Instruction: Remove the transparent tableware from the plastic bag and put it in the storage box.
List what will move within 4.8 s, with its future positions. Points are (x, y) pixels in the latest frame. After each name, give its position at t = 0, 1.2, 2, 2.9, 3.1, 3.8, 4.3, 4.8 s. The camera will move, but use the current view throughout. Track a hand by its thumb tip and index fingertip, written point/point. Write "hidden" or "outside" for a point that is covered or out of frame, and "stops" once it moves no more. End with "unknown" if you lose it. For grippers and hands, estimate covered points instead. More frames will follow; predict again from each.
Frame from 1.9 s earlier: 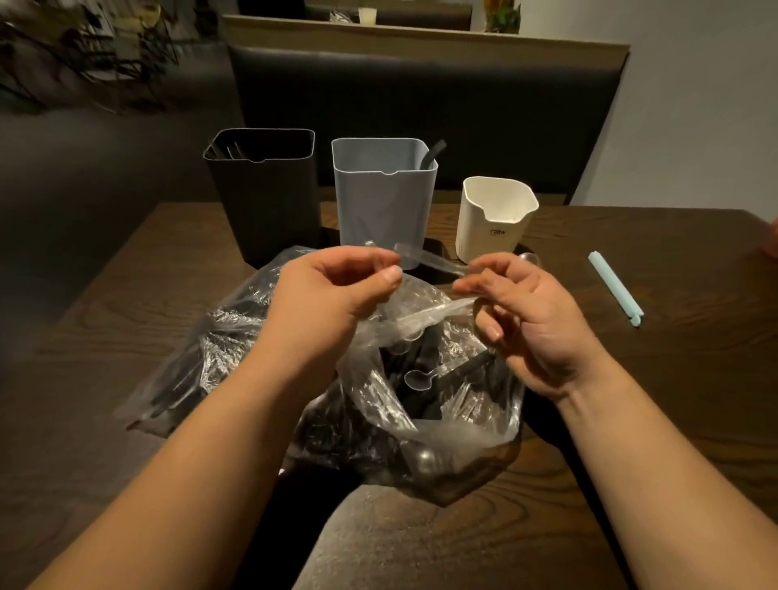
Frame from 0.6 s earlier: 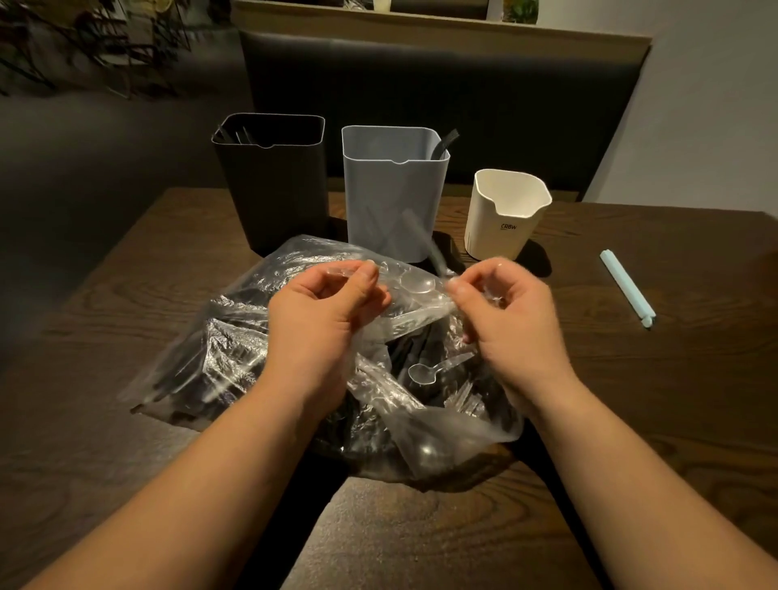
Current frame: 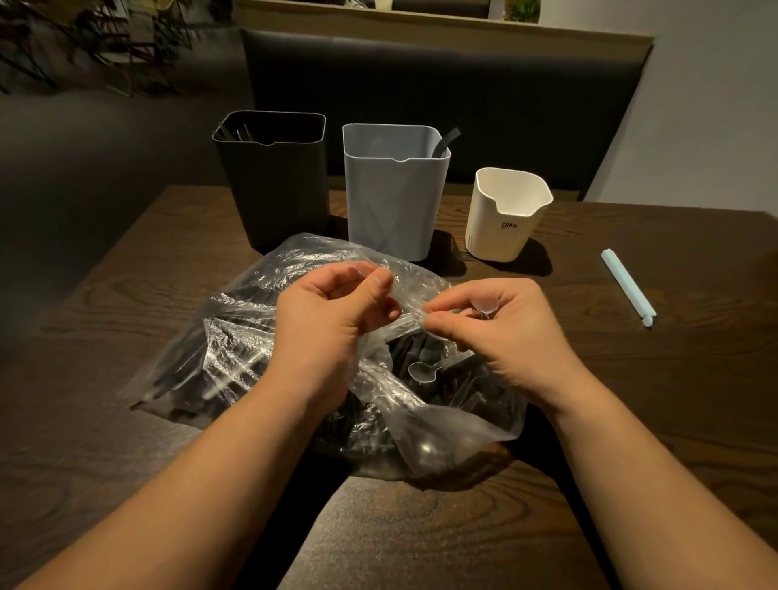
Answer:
bunch of clear plastic spoons: (444, 316) (404, 263) (420, 275) (452, 297) (450, 297) (449, 287) (446, 308) (441, 293)
left hand: (390, 276)/(390, 273) (419, 294)/(425, 279) (421, 297)/(433, 296) (463, 350)/(445, 303) (443, 334)/(443, 329) (464, 330)/(430, 337) (441, 299)/(455, 320) (427, 310)/(441, 335)
right hand: (423, 322)/(424, 308) (425, 294)/(420, 277) (430, 305)/(432, 290) (469, 262)/(460, 242) (464, 260)/(457, 246) (461, 252)/(452, 237) (451, 260)/(451, 246) (450, 264)/(450, 244)

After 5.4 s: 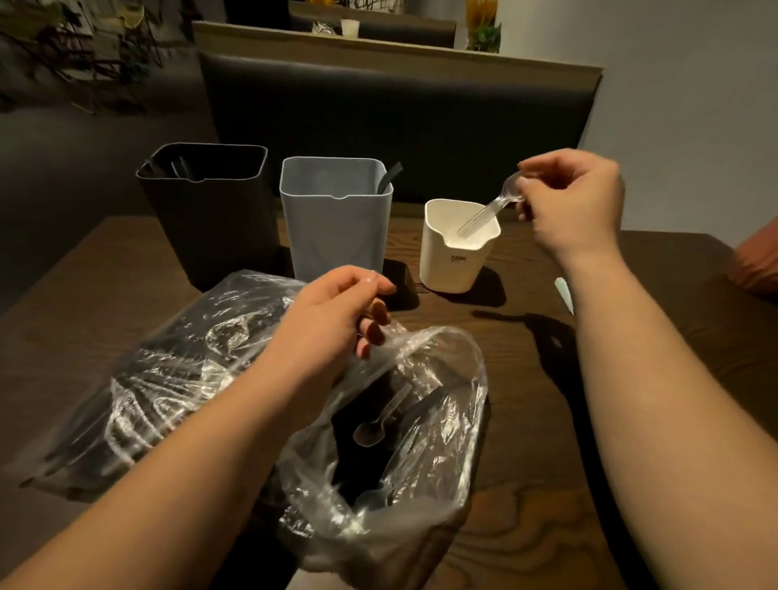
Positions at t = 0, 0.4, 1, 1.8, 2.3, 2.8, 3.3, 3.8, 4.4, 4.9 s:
clear plastic bag: (298, 420) (298, 420) (269, 422) stops
bunch of clear plastic spoons: (490, 209) (460, 231) hidden hidden hidden hidden hidden hidden hidden hidden
bunch of clear plastic spoons: hidden hidden hidden hidden (402, 399) (374, 371) (343, 340) (396, 346) (370, 358) (343, 360)
left hand: (373, 281)/(396, 294) (361, 281)/(379, 301) (388, 524)/(365, 487) (382, 474)/(373, 445) (365, 436)/(362, 422) (368, 439)/(368, 425) (327, 367)/(327, 336) (354, 383)/(363, 357) (334, 386)/(357, 357) (317, 369)/(337, 337)
right hand: (521, 174)/(517, 162) (458, 216)/(451, 211) (404, 425)/(398, 412) (401, 465)/(396, 446) (439, 369)/(426, 363) (439, 413)/(419, 411) (423, 411)/(416, 412) (379, 360)/(369, 356) (377, 370)/(370, 320) (372, 379)/(332, 356)

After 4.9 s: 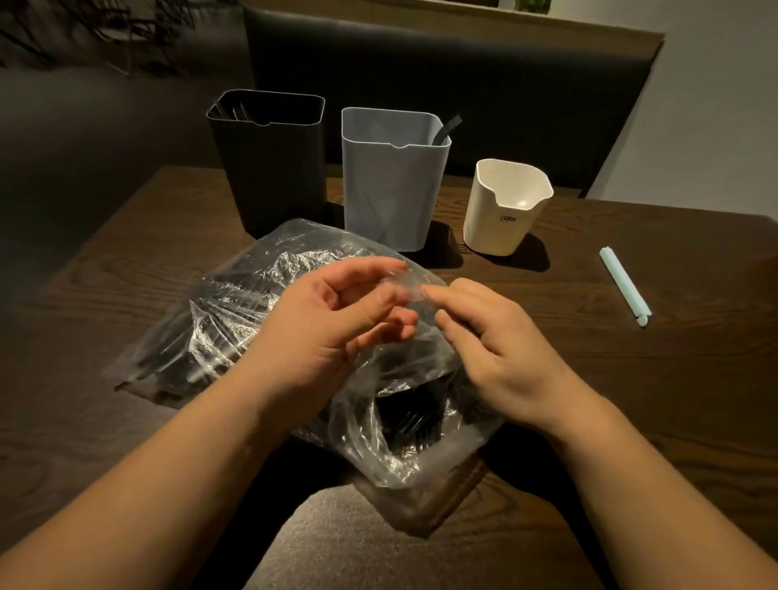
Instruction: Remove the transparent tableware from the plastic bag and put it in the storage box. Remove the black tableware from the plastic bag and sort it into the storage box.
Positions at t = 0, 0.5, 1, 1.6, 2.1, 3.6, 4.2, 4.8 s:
clear plastic bag: (316, 353) (316, 353) (316, 353) (316, 353) (316, 353) (328, 343) (323, 344) (308, 337)
bunch of clear plastic spoons: (411, 292) (405, 300) (390, 281) (500, 204) (519, 196) hidden hidden hidden
bundle of black plastic cutlery: hidden hidden hidden (429, 390) (429, 390) (388, 390) (464, 257) (462, 279)
left hand: (392, 294)/(407, 269) (407, 298)/(428, 277) (389, 271)/(400, 310) (470, 213)/(475, 241) (444, 206)/(456, 232) (379, 459)/(388, 371) (386, 424)/(352, 369) (469, 356)/(447, 262)
right hand: (434, 314)/(396, 291) (409, 312)/(406, 353) (431, 277)/(428, 239) (542, 158)/(545, 151) (515, 183)/(515, 179) (402, 387)/(363, 374) (407, 303)/(415, 287) (405, 315)/(403, 295)

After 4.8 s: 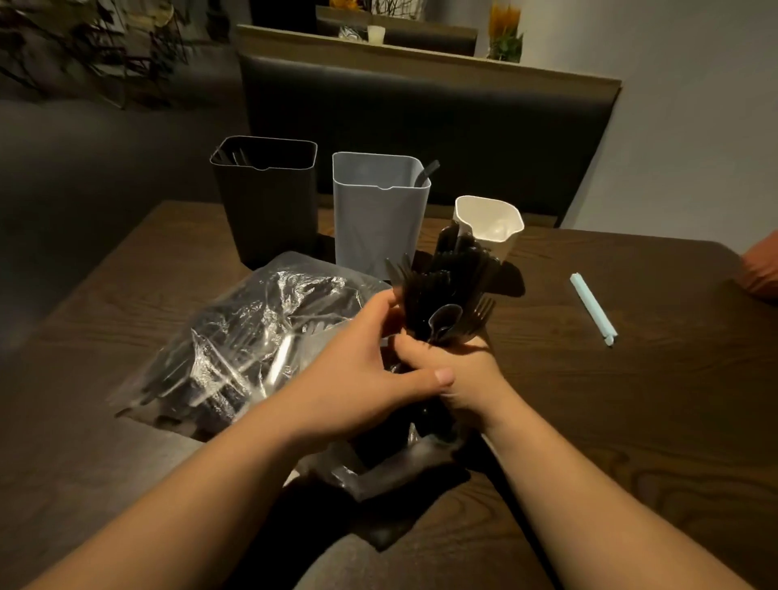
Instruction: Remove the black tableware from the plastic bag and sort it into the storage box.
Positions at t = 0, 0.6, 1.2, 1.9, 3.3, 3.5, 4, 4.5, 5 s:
bundle of black plastic cutlery: (438, 310) (396, 291) (379, 300) (379, 296) (266, 235) (252, 234) (249, 235) (253, 244) (259, 246)
clear plastic spoon: (438, 335) (405, 295) (417, 311) (488, 219) hidden hidden hidden hidden hidden
black plastic forks: hidden hidden hidden (412, 312) (318, 240) (306, 242) (310, 262) (415, 132) (421, 119)
gray-blue storage box: (379, 212) (379, 212) (379, 212) (379, 212) (379, 212) (379, 212) (379, 212) (379, 212) (370, 195)
left hand: (448, 377)/(427, 293) (425, 383)/(419, 328) (414, 338)/(401, 356) (410, 333)/(389, 349) (299, 253)/(315, 295) (300, 261)/(301, 293) (304, 266)/(309, 288) (301, 269)/(305, 295) (304, 270)/(308, 295)
right hand: (392, 340)/(389, 323) (361, 302)/(362, 294) (381, 292)/(367, 326) (512, 187)/(511, 181) (341, 172)/(345, 166) (334, 172)/(331, 169) (317, 201)/(306, 186) (471, 90)/(474, 72) (464, 89)/(471, 76)

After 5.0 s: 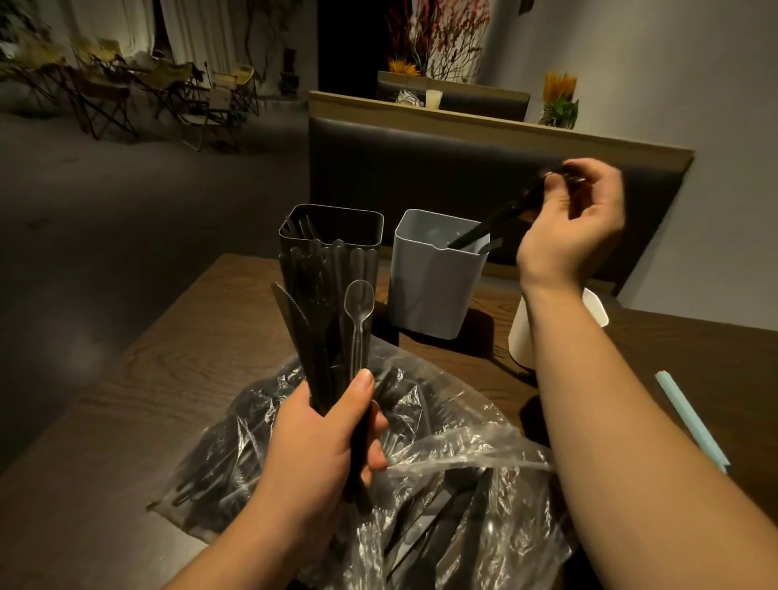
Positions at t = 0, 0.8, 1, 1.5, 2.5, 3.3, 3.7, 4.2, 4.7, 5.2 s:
bundle of black plastic cutlery: (331, 359) (347, 359) (350, 364) (366, 373) (377, 374) (351, 371) (340, 366) (287, 365) (307, 353) (276, 347)
clear plastic spoon: (357, 328) (382, 333) (392, 341) (582, 261) hidden hidden hidden hidden hidden hidden
black plastic forks: (511, 210) (420, 256) stops
few black plastic knives: hidden hidden hidden hidden (429, 342) (450, 333) (441, 326) (361, 290) (388, 294) (409, 164)
gray-blue storage box: (438, 275) (447, 288) stops
left hand: (371, 373)/(370, 397) (394, 384)/(386, 405) (400, 392)/(384, 409) (411, 406)/(396, 413) (416, 414)/(405, 429) (392, 399)/(396, 398) (392, 399)/(388, 396) (341, 364)/(348, 372) (359, 370)/(365, 378) (325, 342)/(348, 370)
right hand: (558, 179)/(566, 166) (470, 261)/(479, 226) (426, 273)/(431, 267) (610, 240)/(618, 232) (408, 318)/(410, 320) (471, 273)/(457, 278) (452, 269)/(440, 272) (374, 320)/(362, 318) (375, 329)/(362, 301) (398, 165)/(396, 150)

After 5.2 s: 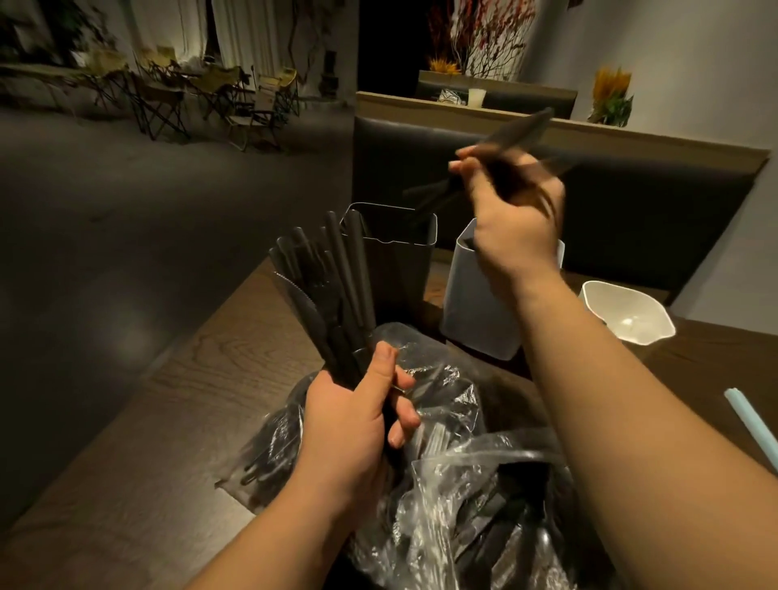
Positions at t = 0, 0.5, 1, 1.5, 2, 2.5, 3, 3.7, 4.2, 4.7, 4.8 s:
bundle of black plastic cutlery: (346, 341) (346, 338) (377, 341) (411, 362) (391, 364) (384, 356) (377, 350) (361, 343) (355, 343) (381, 352) (395, 357)
few black plastic knives: (486, 164) (419, 209) (422, 225) (422, 225) (422, 225) (422, 225) (422, 225) (422, 225) hidden hidden hidden
few black plastic knives: hidden hidden hidden (450, 312) (463, 317) (443, 308) (435, 312) (507, 147) (424, 206) (433, 228) hidden
gray-blue storage box: (492, 292) (492, 292) (495, 290) (513, 306) stops
left hand: (392, 338)/(415, 367) (394, 342)/(391, 376) (424, 358)/(418, 366) (446, 382)/(473, 404) (436, 381)/(454, 355) (425, 376)/(442, 365) (421, 366)/(434, 389) (401, 351)/(411, 341) (394, 350)/(403, 335) (425, 363)/(438, 375) (439, 376)/(448, 372)
right hand: (467, 165)/(466, 150) (398, 226)/(396, 223) (479, 278)/(476, 252) (439, 306)/(446, 334) (461, 305)/(449, 328) (427, 323)/(416, 346) (423, 359)/(407, 328) (504, 148)/(498, 137) (423, 218)/(422, 211) (451, 253)/(448, 237) (439, 308)/(427, 331)

